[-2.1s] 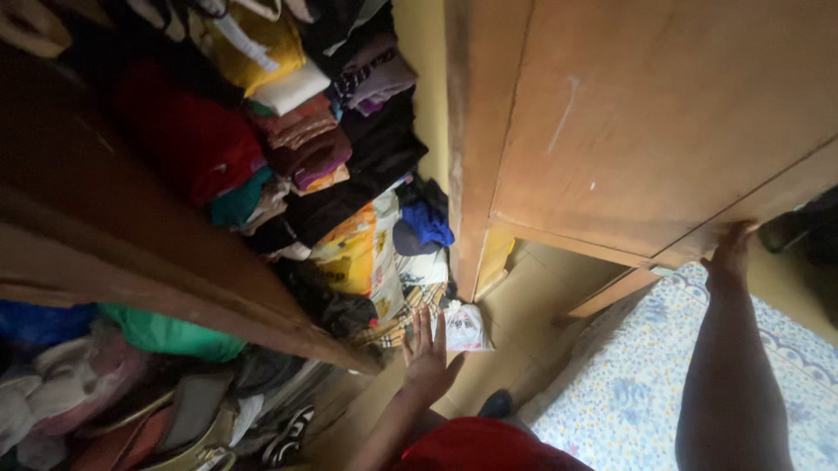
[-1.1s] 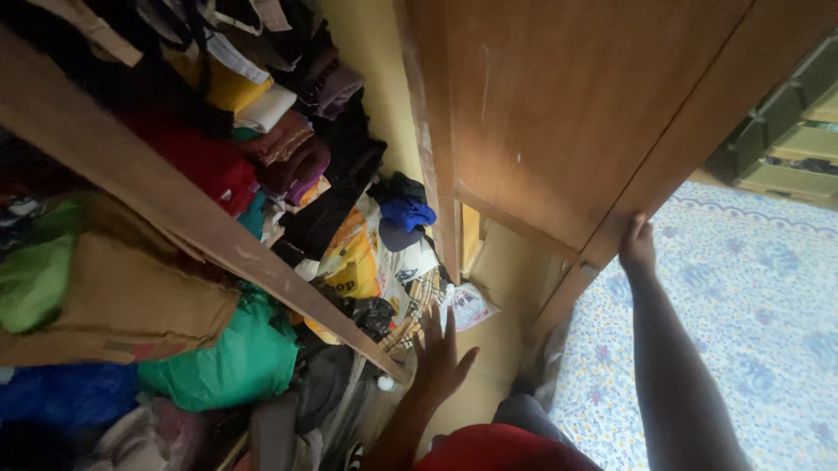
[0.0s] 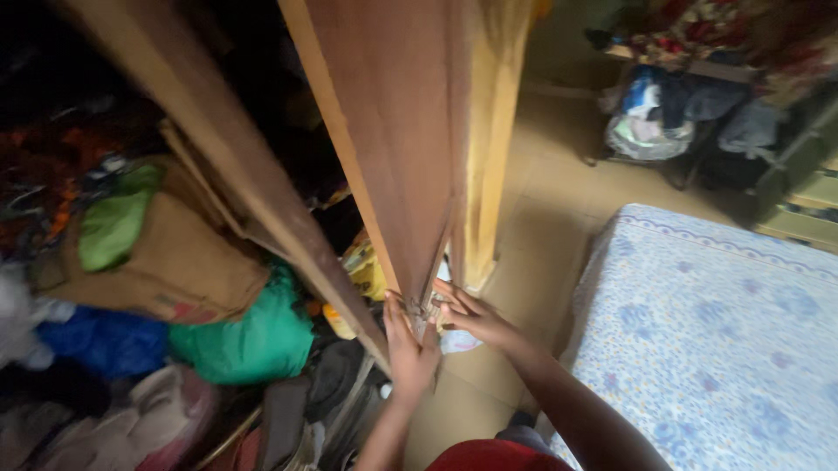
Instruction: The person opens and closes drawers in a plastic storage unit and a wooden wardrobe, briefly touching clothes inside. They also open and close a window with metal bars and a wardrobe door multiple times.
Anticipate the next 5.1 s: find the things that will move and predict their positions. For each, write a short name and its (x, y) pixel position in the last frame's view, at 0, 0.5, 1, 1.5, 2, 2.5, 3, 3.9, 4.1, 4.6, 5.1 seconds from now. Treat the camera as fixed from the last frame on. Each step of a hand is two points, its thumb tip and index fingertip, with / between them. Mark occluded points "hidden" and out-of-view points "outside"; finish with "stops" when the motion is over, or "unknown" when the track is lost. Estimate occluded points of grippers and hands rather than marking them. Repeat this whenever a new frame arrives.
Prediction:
brown wooden wardrobe door: (399, 137) (353, 130) (312, 91) (312, 91) (312, 91) hidden hidden hidden hidden hidden hidden
left hand: (430, 323)/(388, 294) (413, 328)/(373, 296) (438, 343)/(400, 306) (497, 333)/(464, 290) (564, 282)/(541, 240) (596, 229)/(581, 190) (597, 154)/(591, 119) (636, 78)/(636, 47) (635, 74)/(636, 45) (623, 53)/(631, 29) (653, 46)/(669, 23)
right hand: (447, 308)/(440, 283) (399, 270)/(385, 268) (449, 286)/(430, 289) (625, 324)/(600, 314) (671, 288)/(654, 281) (692, 254)/(678, 253) (682, 170)/(676, 174) (702, 88)/(700, 94) (698, 72)/(698, 78) (682, 69)/(686, 78) (713, 65)/(718, 76)

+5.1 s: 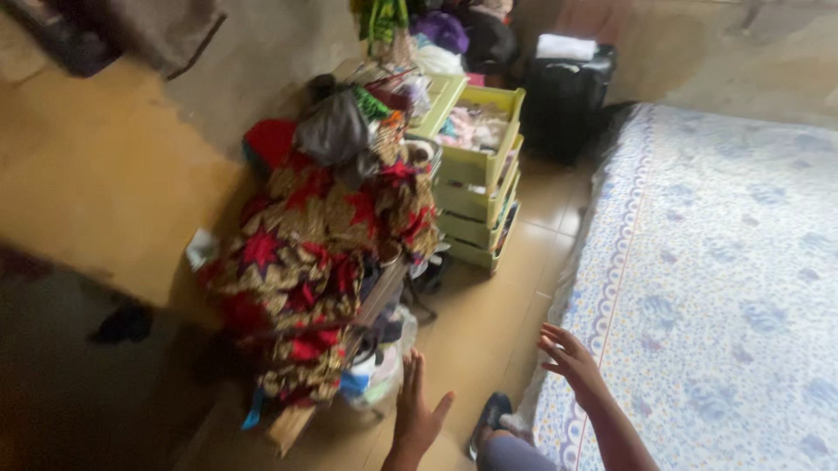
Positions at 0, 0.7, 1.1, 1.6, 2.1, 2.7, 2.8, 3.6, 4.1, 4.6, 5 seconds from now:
green plastic drawer with pale pink and cream garments: (477, 135) (477, 135) (477, 135) (477, 135) (477, 135) (477, 135) (477, 135) (491, 125) (492, 118) (483, 111) (472, 100)
left hand: (451, 396)/(417, 355) (466, 252)/(441, 219) (457, 192)/(437, 163) (452, 148)/(439, 120) (477, 123)/(464, 100) (509, 115)/(499, 114) (512, 119)/(501, 119) (516, 131)/(518, 111) (522, 134)/(523, 120) (511, 131)/(511, 123) (482, 116)/(476, 104)
right hand: (548, 342)/(544, 328) (547, 233)/(548, 228) (543, 205)/(548, 204) (510, 158)/(517, 160) (519, 117)/(521, 121) (527, 107)/(518, 119) (531, 102)/(519, 116) (529, 90)/(512, 109) (533, 89)/(514, 109) (524, 90)/(504, 102) (501, 81)/(478, 103)

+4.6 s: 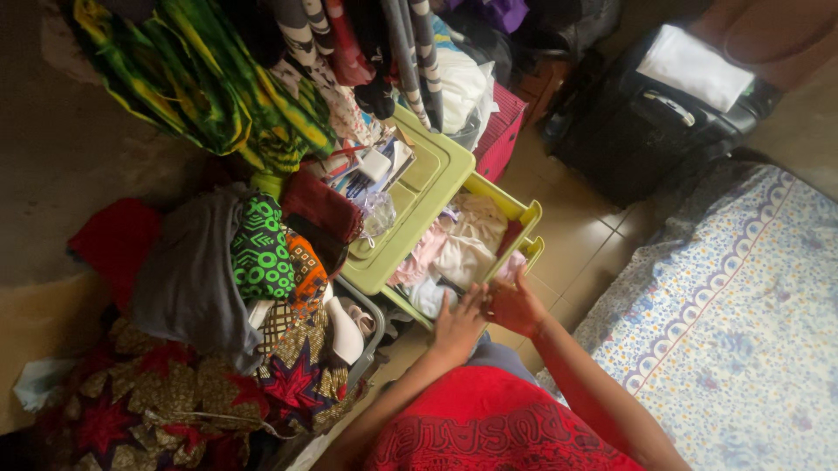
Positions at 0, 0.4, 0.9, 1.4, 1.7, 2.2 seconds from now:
green plastic drawer with pale pink and cream garments: (456, 246) (437, 233) (428, 226) (430, 209) stops
left hand: (475, 325)/(484, 304) (435, 288)/(433, 260) (429, 267)/(409, 236) (443, 308)/(439, 281) (456, 318)/(460, 296) (451, 320)/(462, 309)
right hand: (523, 262)/(479, 277) (490, 233)/(445, 245) (454, 203)/(421, 220) (520, 251)/(503, 258) (533, 276)/(521, 278) (492, 285)/(486, 289)

